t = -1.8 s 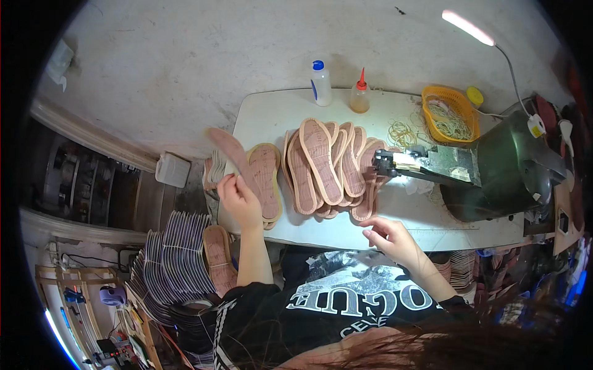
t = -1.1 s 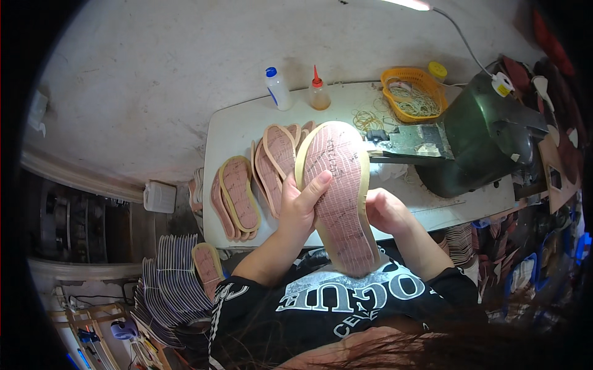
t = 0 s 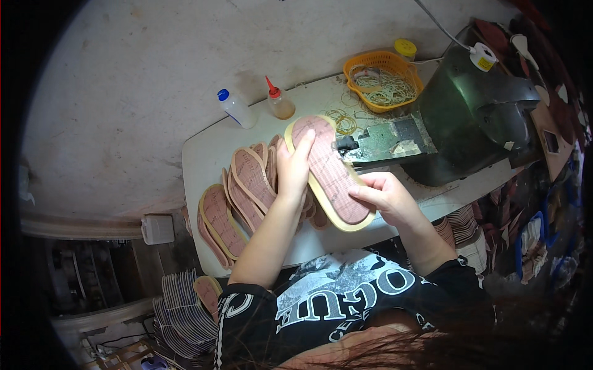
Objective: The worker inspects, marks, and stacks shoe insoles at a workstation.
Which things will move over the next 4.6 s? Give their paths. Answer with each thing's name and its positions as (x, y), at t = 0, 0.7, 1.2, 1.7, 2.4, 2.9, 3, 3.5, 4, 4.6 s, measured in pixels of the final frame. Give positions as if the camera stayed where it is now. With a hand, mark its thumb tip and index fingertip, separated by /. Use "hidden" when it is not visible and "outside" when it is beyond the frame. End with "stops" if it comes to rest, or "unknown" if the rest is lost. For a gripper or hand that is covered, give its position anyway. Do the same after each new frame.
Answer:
pink insole with tan edging: (328, 172) (320, 152) (296, 153) (291, 172) (337, 201) (327, 172) (327, 169) (322, 163) (313, 154) (292, 185)
left hand: (309, 133)/(309, 127) (327, 124)/(315, 94) (326, 158)/(314, 150) (324, 160)/(305, 161) (333, 163)/(323, 187) (319, 134)/(302, 148) (324, 141)/(315, 142) (325, 153)/(320, 140) (317, 158)/(319, 144) (309, 172)/(301, 172)
right hand: (354, 187)/(343, 191) (340, 180)/(321, 187) (336, 168)/(318, 178) (341, 161)/(323, 171) (346, 184)/(338, 188) (334, 188)/(323, 190) (333, 179)/(323, 182) (324, 217)/(319, 218) (330, 186)/(318, 191) (336, 166)/(319, 175)

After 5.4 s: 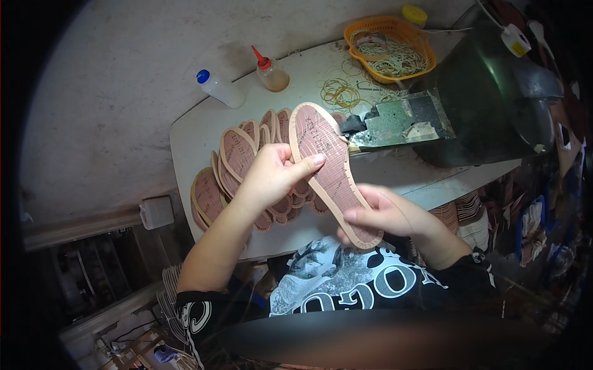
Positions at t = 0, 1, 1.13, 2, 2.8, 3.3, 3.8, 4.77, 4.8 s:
pink insole with tan edging: (333, 173) (228, 196) (244, 169) stops
pink insole with tan edging: (213, 203) (217, 211) (216, 211) (279, 227) (321, 193) (324, 169) (328, 146) (291, 129) (292, 129)
left hand: (323, 161)/(315, 169) (224, 212)/(203, 209) (220, 212)/(202, 208) (240, 152)/(259, 152) (316, 175)/(315, 148) (300, 131)/(296, 124) (310, 104)/(311, 103) (320, 143)/(312, 130) (320, 143)/(312, 131)
right hand: (350, 207)/(338, 203) (281, 234)/(280, 208) (289, 237)/(288, 218) (334, 236)/(329, 221) (344, 205)/(337, 212) (349, 154)/(333, 168) (347, 192)/(330, 204) (334, 159)/(314, 163) (335, 160)/(314, 164)

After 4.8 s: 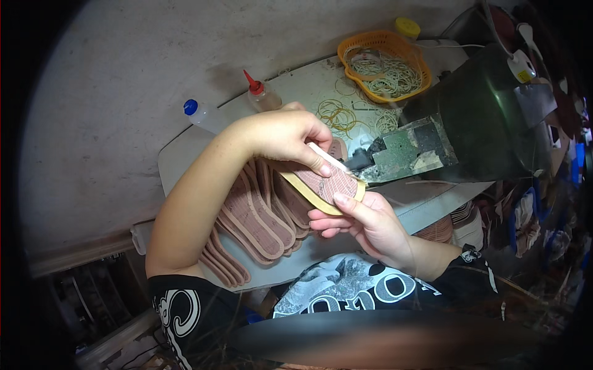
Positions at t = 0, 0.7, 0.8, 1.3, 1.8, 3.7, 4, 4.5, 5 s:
pink insole with tan edging: (301, 171) (294, 188) (295, 190) (305, 223) (329, 233) (319, 168) (307, 167) (312, 219) (334, 206)
left hand: (325, 175)/(314, 160) (318, 170)/(297, 171) (314, 169)/(297, 174) (329, 182)/(319, 190) (334, 180)/(326, 198) (319, 166)/(320, 141) (313, 166)/(306, 151) (327, 187)/(314, 193) (332, 190)/(319, 198)
right hand: (343, 194)/(319, 196) (343, 173)/(319, 179) (345, 170)/(321, 175) (348, 172)/(331, 180) (343, 198)/(332, 192) (336, 194)/(319, 199) (339, 185)/(318, 188) (334, 209)/(319, 198) (346, 220)/(336, 224)

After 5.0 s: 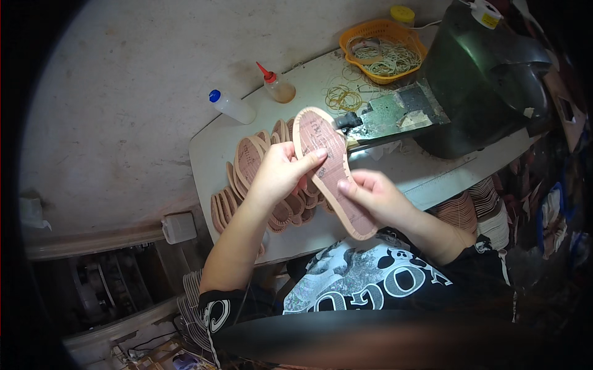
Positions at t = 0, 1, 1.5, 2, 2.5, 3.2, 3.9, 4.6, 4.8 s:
pink insole with tan edging: (332, 171) (258, 196) (240, 223) (258, 213) (270, 206) (282, 172) (299, 147) (292, 183) (290, 223)
left hand: (328, 154)/(319, 165) (220, 200)/(249, 166) (235, 214)/(243, 193) (260, 207)/(279, 182) (279, 205)/(289, 178) (301, 195)/(286, 177) (318, 142)/(299, 142) (293, 187)/(281, 188) (305, 226)/(283, 213)
right hand: (343, 183)/(335, 191) (280, 196)/(285, 222) (267, 228)/(279, 223) (307, 259)/(301, 253) (324, 256)/(320, 249) (335, 190)/(321, 196) (334, 153)/(316, 170) (327, 195)/(318, 199) (326, 233)/(317, 214)

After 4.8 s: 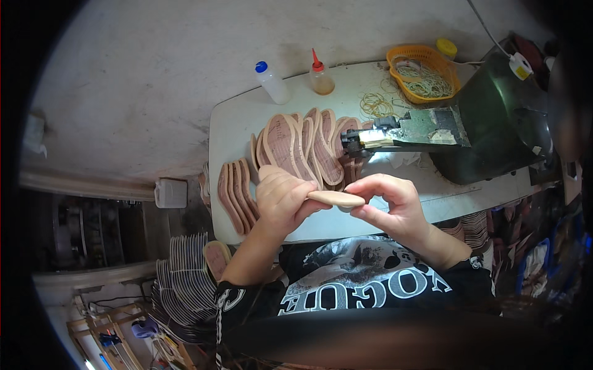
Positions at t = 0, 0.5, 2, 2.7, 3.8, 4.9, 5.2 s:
pink insole with tan edging: (320, 196) (309, 232) hidden hidden hidden hidden hidden
small stack of pink insoles: (238, 195) (238, 195) (256, 164) (254, 173) (237, 199) (245, 209) (247, 207)
bunch of tan-edged pink insoles: (269, 155) (269, 155) (273, 164) (277, 172) (256, 184) stops
left hand: (330, 204)/(314, 186) (304, 232)/(279, 213) (274, 177)/(244, 174) (273, 182)/(238, 175) (266, 189)/(223, 193) (239, 183)/(219, 185) (273, 180)/(232, 177)
right hand: (354, 211)/(350, 192) (338, 240)/(327, 223) (285, 193)/(288, 147) (285, 182)/(286, 162) (279, 198)/(274, 174) (269, 203)/(281, 169) (272, 212)/(279, 174)

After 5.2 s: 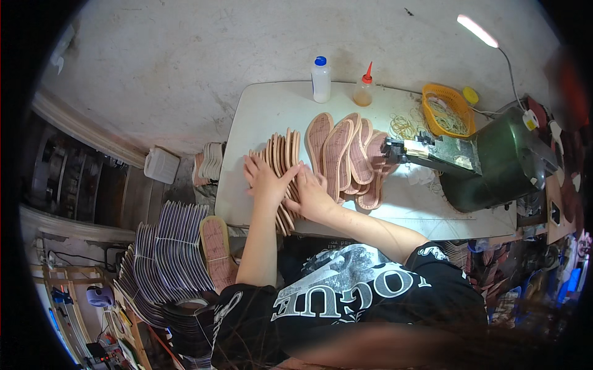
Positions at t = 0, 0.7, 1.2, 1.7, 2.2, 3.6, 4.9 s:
bunch of tan-edged pink insoles: (287, 168) (298, 172) (298, 172) (297, 171) (305, 170) stops
bunch of tan-edged pink insoles: (337, 155) (350, 150) (341, 130) (319, 143) (325, 166) (323, 165) (313, 168)
bunch of tan-edged pink insoles: (372, 171) (372, 171) (372, 171) (372, 171) (372, 171) (351, 146) (335, 150)
left hand: (297, 169)/(254, 156) (297, 165)/(263, 153) (297, 166)/(263, 154) (296, 166)/(262, 154) (311, 159)/(293, 140) (329, 176)/(331, 150) (323, 190)/(307, 157)
right hand: (287, 201)/(304, 165) (325, 176)/(346, 144) (333, 149)/(346, 125) (308, 165)/(325, 131) (318, 170)/(326, 152) (341, 154)/(345, 139) (322, 163)/(339, 144)

